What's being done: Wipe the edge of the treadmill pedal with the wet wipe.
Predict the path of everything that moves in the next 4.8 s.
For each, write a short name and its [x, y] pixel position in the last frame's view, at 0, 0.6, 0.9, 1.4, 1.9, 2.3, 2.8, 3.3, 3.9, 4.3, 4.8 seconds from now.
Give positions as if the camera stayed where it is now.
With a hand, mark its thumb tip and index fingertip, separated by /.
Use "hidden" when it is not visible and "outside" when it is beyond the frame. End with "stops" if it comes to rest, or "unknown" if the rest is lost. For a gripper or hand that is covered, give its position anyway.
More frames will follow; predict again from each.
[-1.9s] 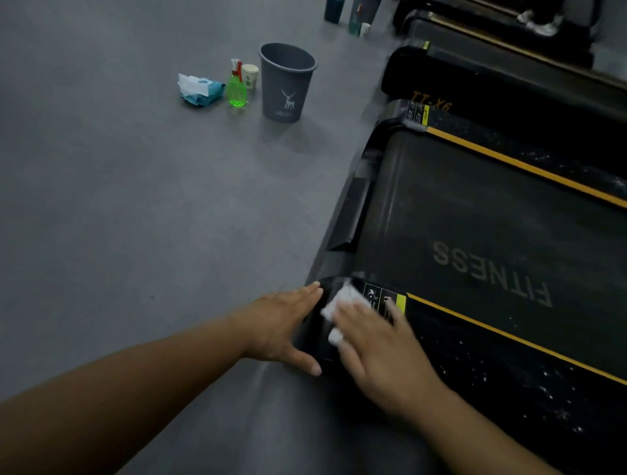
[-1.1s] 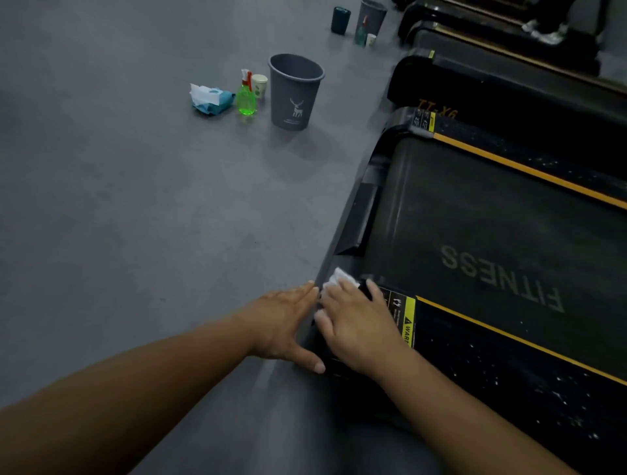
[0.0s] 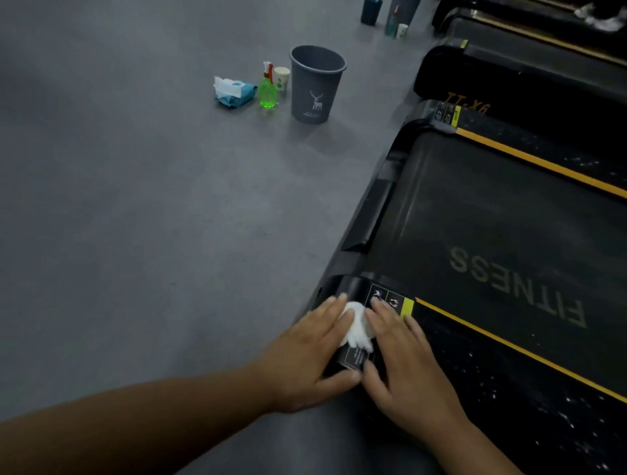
white wet wipe: [357, 326] [332, 292] [346, 297] [374, 327] [417, 346] [448, 327] [440, 352] [458, 370] [435, 408] [446, 385] [482, 371]
left hand: [357, 379]/[352, 305] [358, 313]/[328, 276] [368, 336]/[345, 284] [385, 365]/[379, 310] [416, 345]/[422, 294] [392, 362]/[395, 320] [394, 366]/[402, 326] [399, 360]/[412, 322] [398, 362]/[407, 325] [413, 367]/[420, 329] [413, 369]/[420, 330]
right hand: [365, 361]/[365, 308] [381, 358]/[369, 318] [377, 353]/[372, 321] [395, 369]/[409, 310] [394, 404]/[417, 325] [420, 378]/[434, 318] [398, 396]/[413, 357] [423, 397]/[439, 345] [389, 471]/[409, 400] [422, 427]/[429, 377] [438, 412]/[456, 380]

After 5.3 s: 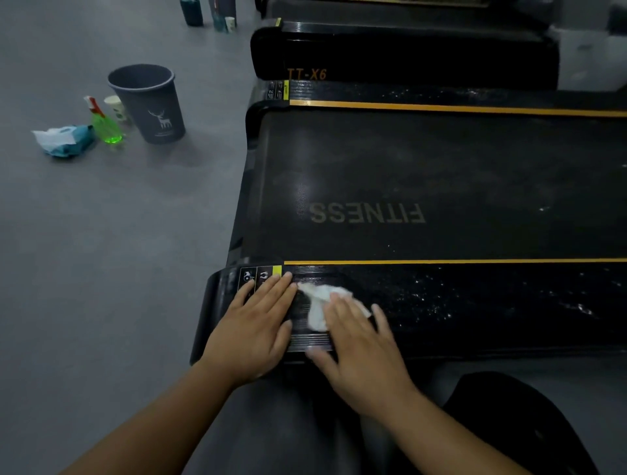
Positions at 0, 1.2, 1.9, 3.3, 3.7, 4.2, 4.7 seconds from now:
white wet wipe: [328, 303] [347, 275] [346, 323] [354, 277] [374, 267] [371, 282] [367, 294]
left hand: [288, 321]/[290, 286] [320, 308]/[312, 274] [319, 314]/[308, 285] [329, 305]/[324, 266] [337, 304]/[329, 276] [343, 300]/[339, 260] [341, 300]/[333, 269]
right hand: [307, 346]/[326, 307] [330, 304]/[340, 268] [324, 381]/[345, 336] [347, 294]/[361, 262] [356, 279]/[374, 253] [366, 299]/[378, 268] [354, 318]/[371, 283]

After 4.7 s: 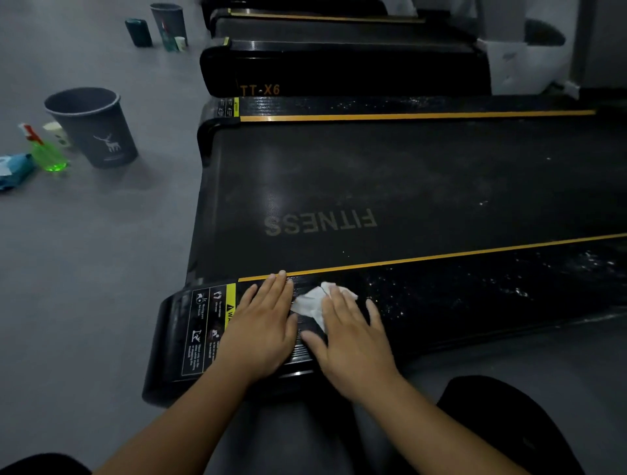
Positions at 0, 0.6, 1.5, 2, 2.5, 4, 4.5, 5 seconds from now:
white wet wipe: [320, 303] [332, 280] [325, 298] [340, 301] [355, 345] [383, 274] [366, 282] [393, 306]
left hand: [295, 312]/[288, 281] [295, 312]/[291, 274] [298, 325]/[293, 306] [309, 326]/[311, 296] [322, 333]/[315, 291] [354, 314]/[340, 279] [356, 315]/[341, 274] [360, 324]/[352, 285]
right hand: [306, 329]/[325, 291] [313, 297]/[336, 268] [322, 319]/[335, 289] [329, 326]/[346, 297] [348, 388]/[358, 348] [381, 284]/[385, 260] [362, 301]/[363, 272] [390, 330]/[397, 302]

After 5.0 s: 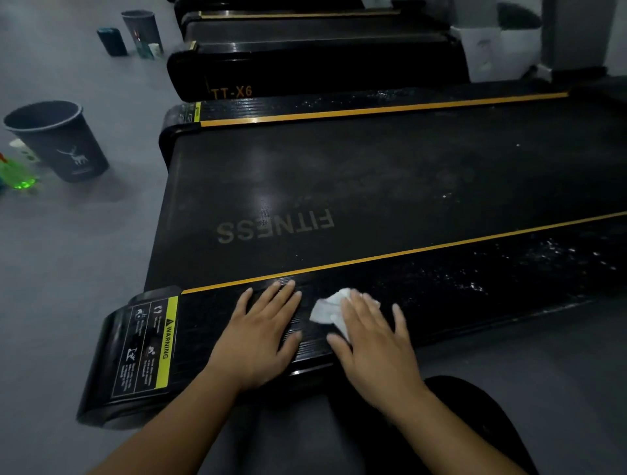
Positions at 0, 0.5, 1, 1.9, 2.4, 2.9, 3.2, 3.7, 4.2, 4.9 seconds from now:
white wet wipe: [337, 309] [327, 309] [340, 339] [355, 315] [366, 308] [356, 314] [360, 291] [352, 308] [373, 277] [386, 311]
left hand: [300, 330]/[298, 289] [299, 329]/[297, 288] [298, 329]/[299, 284] [298, 328]/[298, 287] [300, 329]/[299, 290] [320, 327]/[316, 301] [325, 322]/[320, 297] [325, 311]/[324, 290] [335, 303]/[336, 268] [347, 314]/[352, 279]
right hand: [329, 335]/[345, 304] [304, 333]/[323, 305] [326, 378]/[341, 334] [334, 354]/[350, 326] [343, 330]/[367, 304] [333, 338]/[353, 316] [345, 309]/[365, 274] [339, 321]/[348, 294] [371, 288]/[380, 262] [378, 330]/[391, 299]

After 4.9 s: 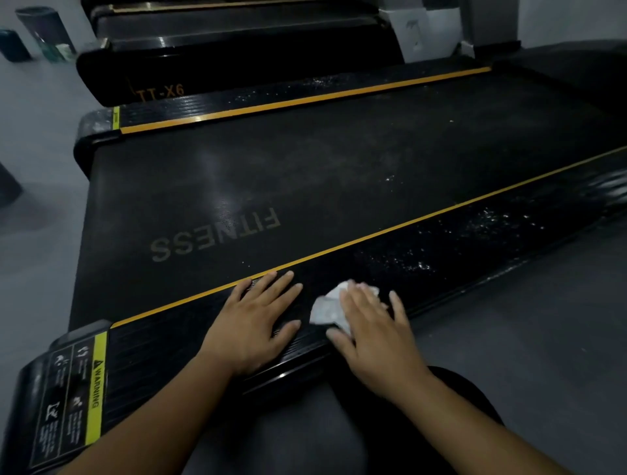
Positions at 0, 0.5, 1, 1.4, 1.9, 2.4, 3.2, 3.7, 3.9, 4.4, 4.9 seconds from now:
white wet wipe: [338, 307] [350, 299] [356, 306] [357, 313] [376, 269] [355, 263] [351, 249] [383, 265] [364, 260] [399, 264] [395, 230]
left hand: [298, 318]/[301, 279] [327, 311]/[332, 281] [328, 309]/[332, 278] [328, 309]/[332, 276] [329, 307]/[331, 275] [328, 312]/[328, 283] [345, 305]/[338, 265] [340, 306]/[327, 268] [361, 297]/[334, 258] [381, 282]/[349, 251] [371, 283]/[346, 259]
right hand: [331, 329]/[344, 293] [331, 325]/[347, 296] [347, 335]/[345, 301] [346, 345]/[355, 308] [369, 282]/[375, 255] [350, 278]/[349, 251] [341, 273]/[343, 247] [388, 288]/[379, 256] [364, 284]/[353, 254] [413, 287]/[385, 256] [384, 252]/[386, 220]

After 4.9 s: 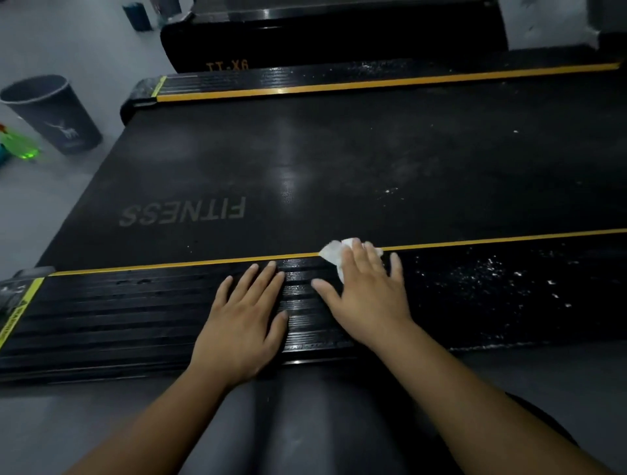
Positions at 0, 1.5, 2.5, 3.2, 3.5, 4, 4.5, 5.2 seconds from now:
white wet wipe: [344, 255] [305, 341] [370, 295] [393, 266] [380, 279] [387, 271] [361, 287] [399, 309]
left hand: [284, 309]/[280, 273] [285, 316]/[295, 282] [308, 315]/[307, 270] [328, 307]/[324, 265] stops
right hand: [313, 278]/[344, 241] [271, 411]/[301, 338] [343, 321]/[369, 284] [369, 284]/[393, 253] [363, 300]/[381, 263] [366, 297]/[387, 258] [335, 314]/[354, 277] [370, 341]/[394, 308]

